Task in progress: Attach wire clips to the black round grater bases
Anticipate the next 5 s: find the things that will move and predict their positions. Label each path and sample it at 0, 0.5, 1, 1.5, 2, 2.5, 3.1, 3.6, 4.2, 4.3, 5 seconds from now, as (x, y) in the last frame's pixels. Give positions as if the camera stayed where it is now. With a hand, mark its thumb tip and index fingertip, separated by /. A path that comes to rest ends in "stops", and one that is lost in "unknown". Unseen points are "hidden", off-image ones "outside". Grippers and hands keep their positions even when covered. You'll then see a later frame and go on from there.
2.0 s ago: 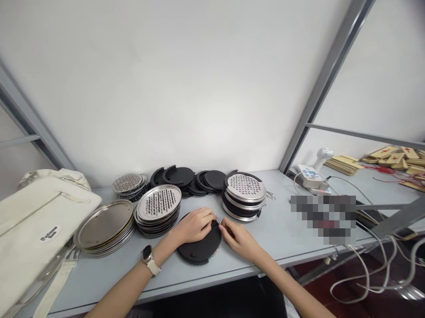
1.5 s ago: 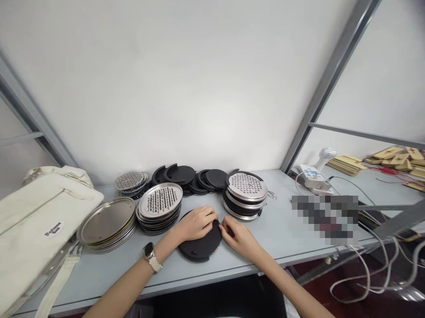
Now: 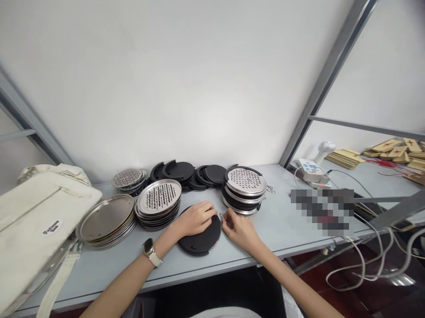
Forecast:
left hand: (212, 217)/(216, 218) (210, 216)/(222, 210) (215, 215)/(216, 216) (211, 212)/(212, 215) (211, 213)/(211, 216) (211, 211)/(214, 215) (213, 222)/(217, 218) stops
right hand: (225, 220)/(226, 222) (226, 215)/(227, 218) (223, 219)/(222, 222) (222, 219)/(221, 219) (220, 218)/(220, 220) (221, 218)/(223, 223) (220, 221)/(225, 227) (220, 222)/(227, 230) (220, 223)/(226, 230) (220, 223)/(226, 230) (221, 225)/(228, 233)

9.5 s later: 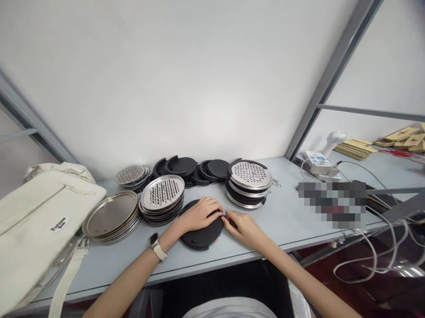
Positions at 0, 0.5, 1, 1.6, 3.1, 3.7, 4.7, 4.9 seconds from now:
right hand: (224, 219)/(229, 225) (225, 219)/(224, 219) (227, 217)/(226, 217) (227, 218)/(230, 224) (228, 213)/(228, 220) stops

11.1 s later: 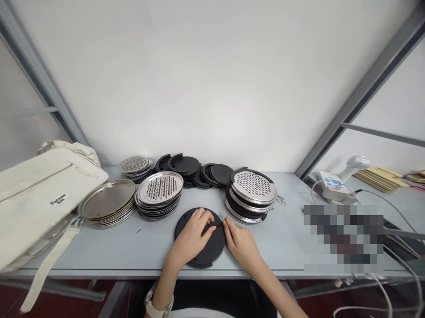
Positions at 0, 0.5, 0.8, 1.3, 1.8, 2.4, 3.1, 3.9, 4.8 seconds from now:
left hand: (212, 226)/(216, 225) (214, 226)/(223, 216) (214, 226)/(224, 216) (214, 226)/(224, 217) (214, 226)/(224, 218) (214, 227)/(226, 217) (214, 228)/(227, 219) (214, 228)/(229, 218) (215, 228)/(230, 218)

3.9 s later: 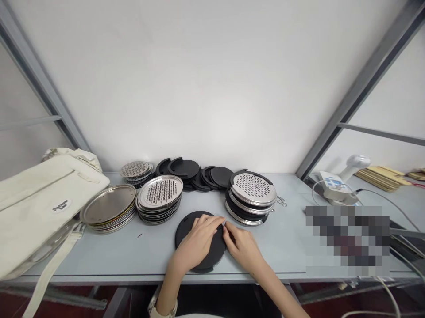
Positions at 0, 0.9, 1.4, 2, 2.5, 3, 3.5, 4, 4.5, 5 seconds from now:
left hand: (214, 231)/(229, 220) (215, 231)/(230, 221) (214, 229)/(224, 211) (214, 230)/(224, 216) (214, 230)/(223, 217) (215, 231)/(223, 222) (214, 230)/(220, 227) (213, 227)/(218, 227) (214, 229)/(221, 226) (214, 229)/(226, 223)
right hand: (225, 228)/(222, 232) (226, 228)/(221, 229) (225, 228)/(224, 235) (225, 228)/(225, 235) (224, 228)/(224, 237) (225, 229)/(225, 239) (225, 228)/(225, 239) (225, 232)/(228, 243) (225, 227)/(224, 234) (224, 228)/(224, 237)

